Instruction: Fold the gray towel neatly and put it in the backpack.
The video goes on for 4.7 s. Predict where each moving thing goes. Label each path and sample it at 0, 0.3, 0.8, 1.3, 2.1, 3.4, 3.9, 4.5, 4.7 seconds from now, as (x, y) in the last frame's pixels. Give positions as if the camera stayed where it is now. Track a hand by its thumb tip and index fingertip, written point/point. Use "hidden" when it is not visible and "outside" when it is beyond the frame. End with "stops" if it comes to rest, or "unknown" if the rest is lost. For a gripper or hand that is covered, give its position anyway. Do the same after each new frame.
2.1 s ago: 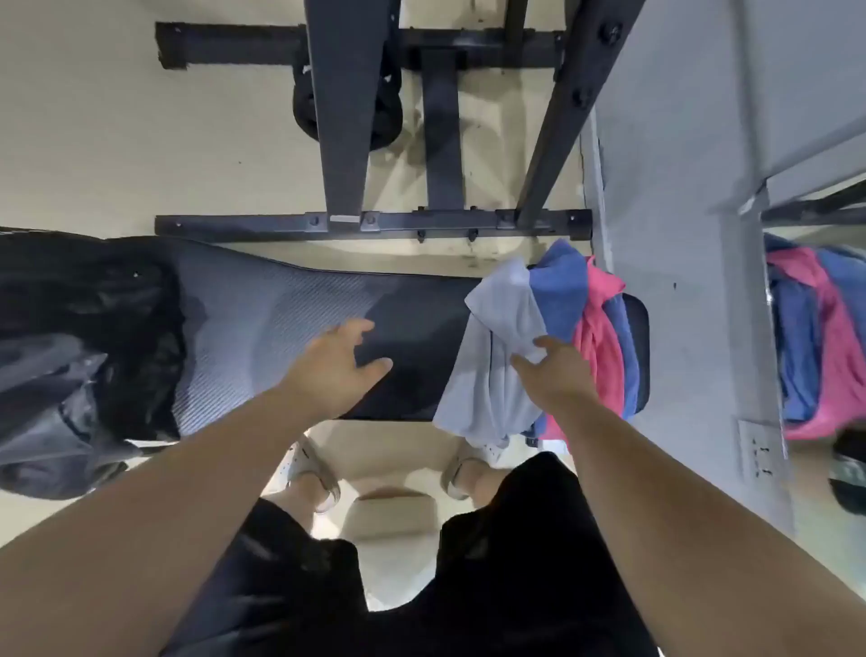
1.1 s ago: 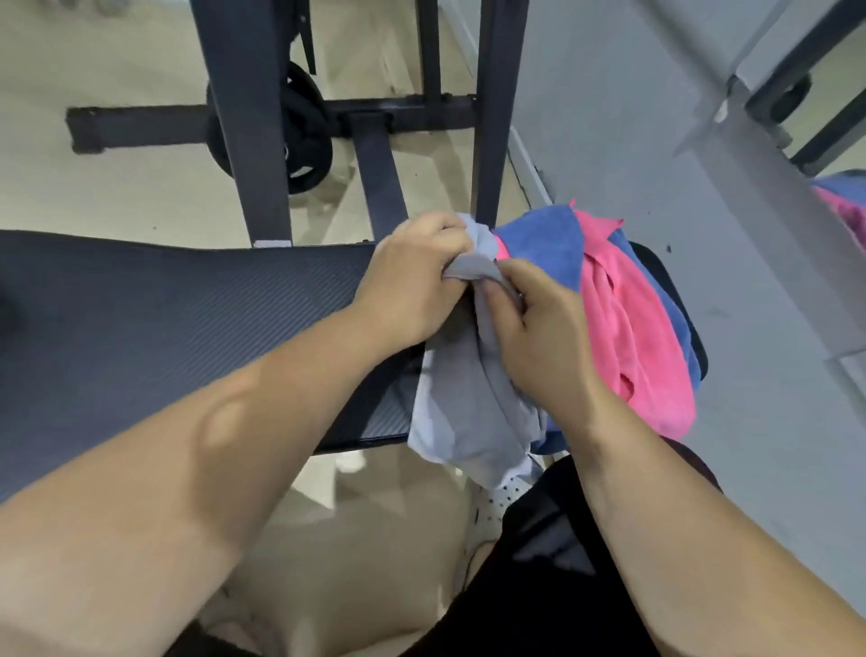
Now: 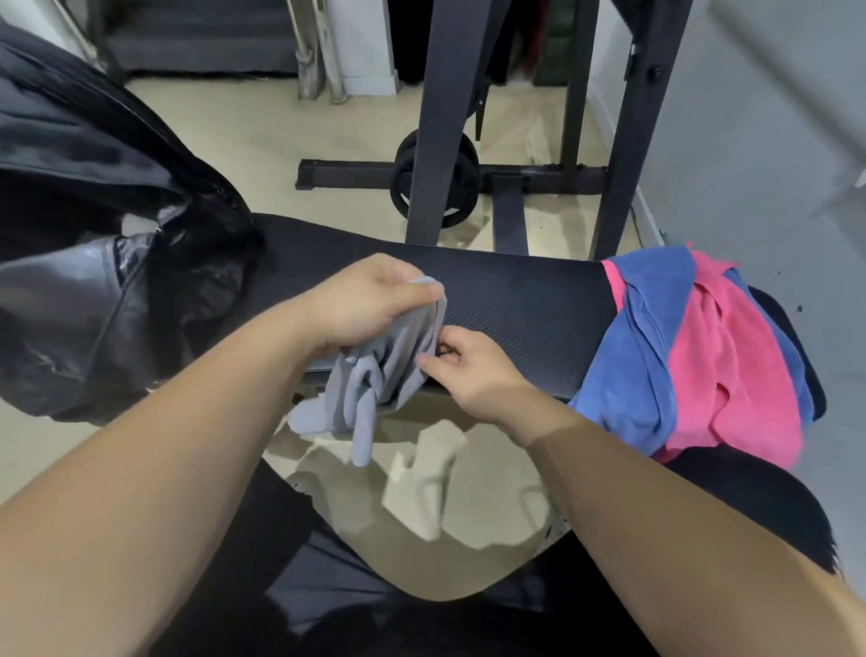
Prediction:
gray towel: (386, 363) (407, 334) (412, 384) (462, 331) (446, 316) (456, 312) (453, 307) (458, 312) (432, 310)
left hand: (446, 284)/(409, 315) (400, 222)/(411, 256) (328, 271)/(309, 301) (351, 226)/(338, 249) (487, 316)/(468, 273) (505, 324)/(474, 278) (520, 321)/(495, 277) (463, 343)/(446, 292) (367, 299)/(347, 277)
right hand: (419, 356)/(420, 357) (421, 376)/(427, 367) (490, 402)/(536, 402) (531, 278)/(559, 284) (550, 314)/(574, 305) (606, 270)/(615, 242) (589, 325)/(605, 309) (634, 341)/(625, 332) (502, 314)/(510, 290)

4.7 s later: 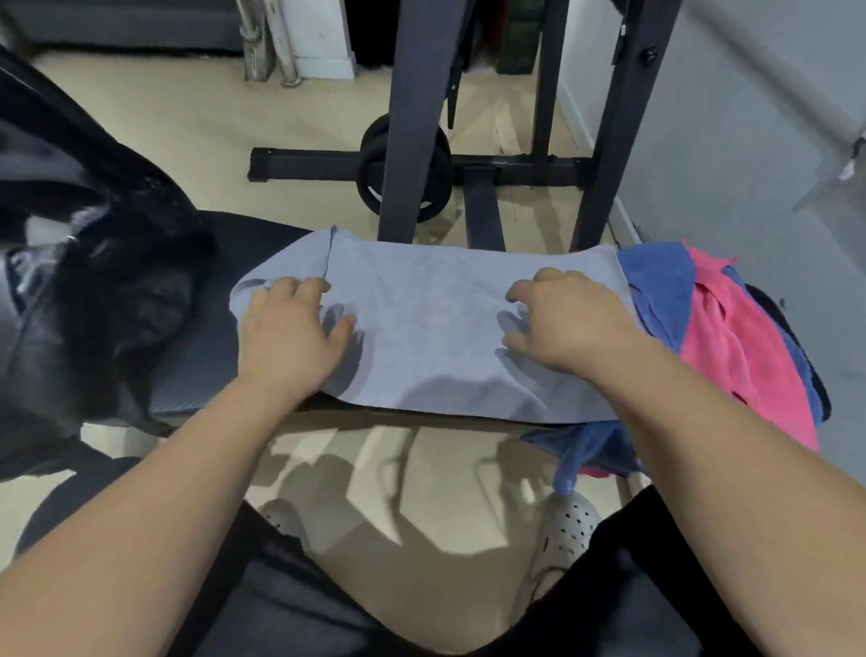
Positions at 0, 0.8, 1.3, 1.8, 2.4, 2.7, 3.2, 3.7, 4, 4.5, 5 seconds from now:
gray towel: (426, 325) (455, 325) (461, 319) (405, 332) (338, 351) (405, 345) (466, 327) (485, 324) (477, 341) (448, 332) (391, 331)
left hand: (347, 314)/(321, 288) (252, 316)/(266, 301) (258, 320)/(256, 326) (254, 314)/(253, 316) (182, 318)/(179, 329) (280, 294)/(280, 310) (431, 339)/(433, 351) (486, 349)/(478, 352) (433, 306)/(404, 275) (380, 338)/(336, 292) (331, 339)/(296, 295)
right hand: (505, 327)/(510, 298) (303, 340)/(312, 295) (284, 300)/(296, 276) (338, 232)/(341, 237) (279, 231)/(267, 231) (322, 211)/(308, 200) (458, 272)/(436, 243) (495, 255)/(478, 233) (462, 267)/(469, 251) (383, 309)/(406, 262) (341, 286)/(365, 252)

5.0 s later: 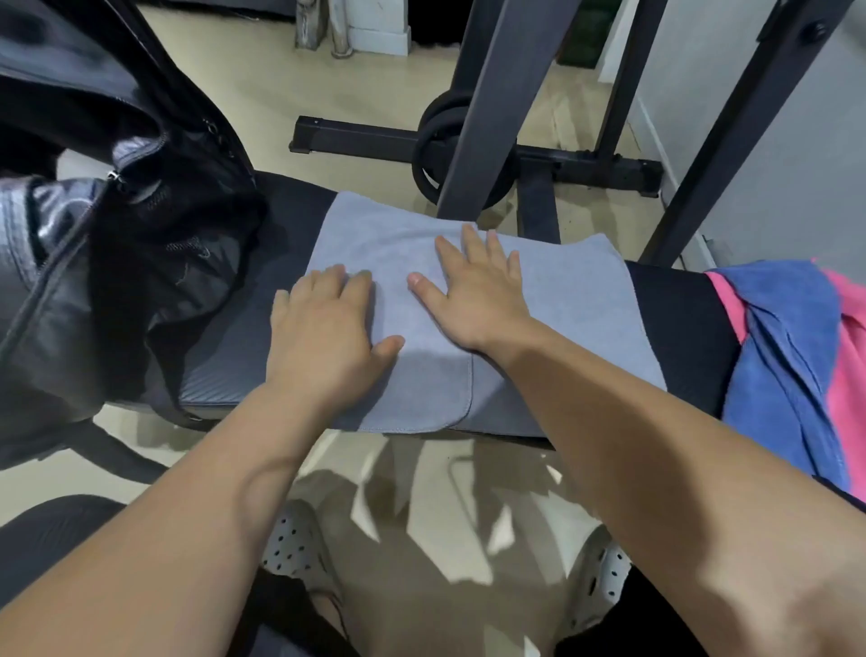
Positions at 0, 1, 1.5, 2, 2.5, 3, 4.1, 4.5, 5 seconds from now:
gray towel: (467, 332) (459, 301) (516, 318) (541, 319) (539, 328) (536, 355) (520, 363) (513, 363) (511, 362)
left hand: (401, 335)/(362, 278) (474, 368)/(480, 376) (660, 381)/(656, 391) (675, 369)/(676, 375) (665, 364)/(625, 356) (557, 423)/(501, 341) (451, 262)/(452, 251) (439, 248)/(434, 255) (424, 242)/(417, 225)
right hand: (415, 272)/(440, 235) (484, 233)/(497, 244) (632, 285)/(624, 278) (650, 252)/(638, 204) (619, 280)/(628, 244) (561, 399)/(568, 321) (626, 319)/(632, 305) (630, 303)/(634, 293) (623, 286)/(616, 276)

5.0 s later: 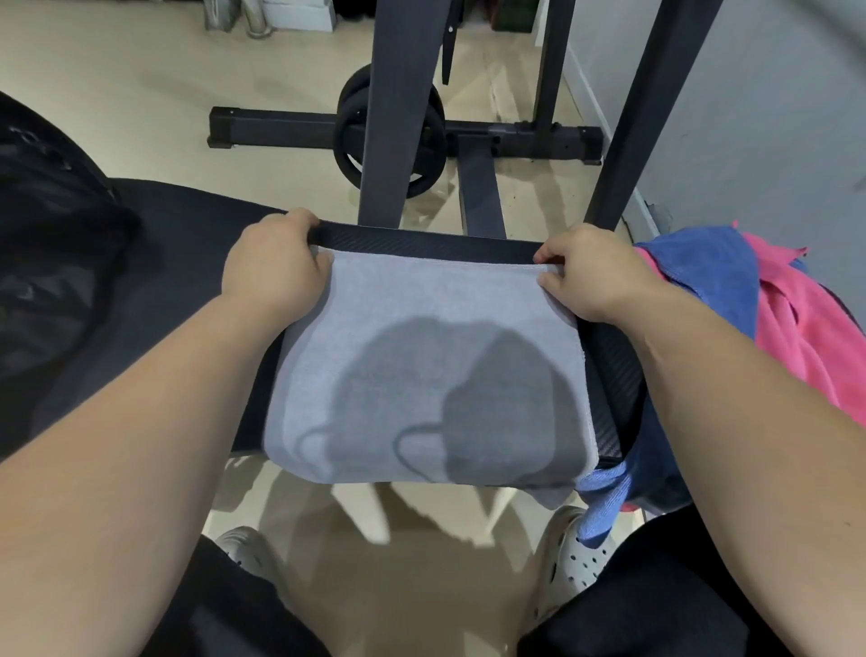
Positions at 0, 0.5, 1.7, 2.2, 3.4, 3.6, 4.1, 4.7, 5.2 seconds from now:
left hand: (320, 245)/(313, 226) (303, 249)/(316, 260) (262, 345)/(284, 336) (278, 421)/(269, 413) (422, 456)/(391, 311) (410, 421)/(400, 387) (378, 431)/(353, 437) (361, 354)/(316, 293) (316, 336)/(274, 328)
right hand: (543, 272)/(537, 261) (541, 291)/(546, 286) (596, 323)/(593, 326) (600, 402)/(606, 400) (437, 423)/(459, 296) (448, 434)/(447, 368) (485, 406)/(499, 410) (417, 360)/(445, 286) (370, 382)/(415, 290)

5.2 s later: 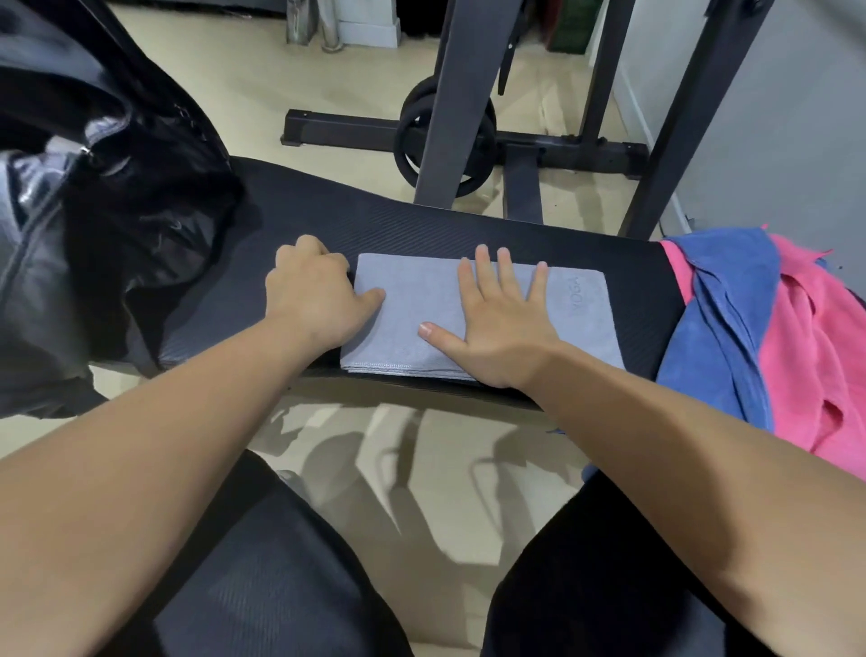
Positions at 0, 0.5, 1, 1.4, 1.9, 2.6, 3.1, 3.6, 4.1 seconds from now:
gray towel: (480, 314) (477, 314) (494, 311) (556, 320) (580, 323) (554, 318) (532, 325) (494, 340) (488, 344)
left hand: (382, 286)/(347, 279) (394, 267)/(370, 255) (406, 256)/(402, 229) (571, 243)/(573, 214) (586, 285)/(571, 260) (566, 339)/(527, 272) (544, 336)/(518, 256) (495, 350)/(453, 273) (476, 344)/(453, 295)
right hand: (424, 323)/(465, 257) (422, 325)/(466, 258) (434, 314)/(464, 261) (611, 235)/(596, 258) (598, 285)/(613, 268) (588, 278)/(593, 264) (535, 309)/(552, 275) (520, 307)/(529, 270) (499, 345)/(515, 300)

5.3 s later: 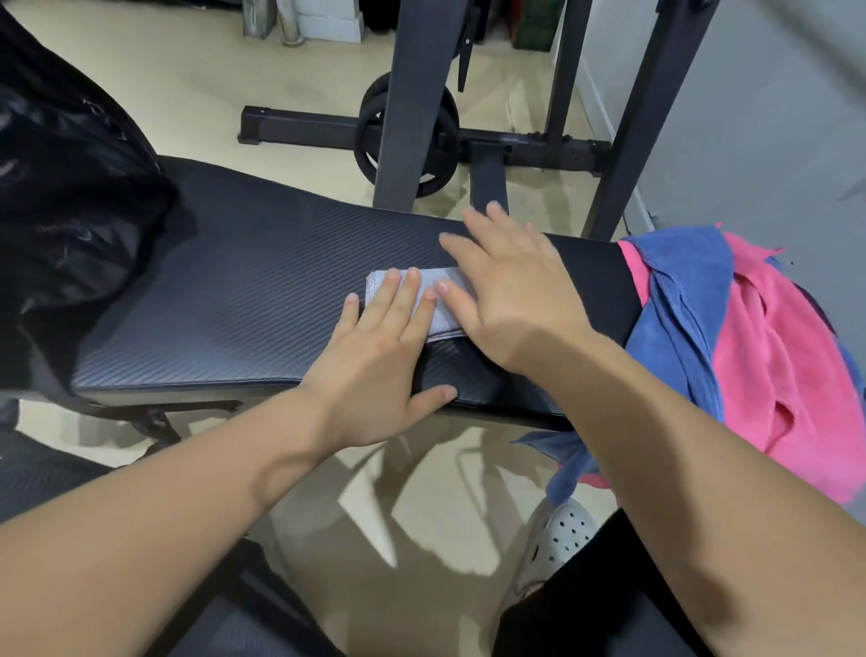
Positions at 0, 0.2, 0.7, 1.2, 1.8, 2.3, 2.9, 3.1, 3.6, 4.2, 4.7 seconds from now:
gray towel: (426, 301) (426, 302) (453, 302) (431, 304) (203, 215) outside (174, 3) (354, 8) (497, 57) (460, 195) (491, 234)
black backpack: (74, 203) (74, 203) (74, 203) (74, 203) outside outside (105, 186) (260, 187) (371, 220) (370, 240) (376, 244)
left hand: (455, 386)/(423, 288) (439, 351)/(426, 282) (447, 262)/(420, 214) (435, 256)/(407, 217) outside outside (285, 277)/(243, 232) (428, 310)/(394, 251) (497, 410)/(508, 309) (397, 399)/(428, 364) (402, 392)/(430, 364)
right hand: (443, 274)/(450, 234) (442, 281)/(452, 236) (459, 267)/(469, 226) (435, 288)/(422, 261) (187, 239)/(214, 193) outside outside/(219, 9) outside/(388, 22) (511, 31)/(551, 50) (468, 184)/(504, 164) (485, 208)/(521, 189)

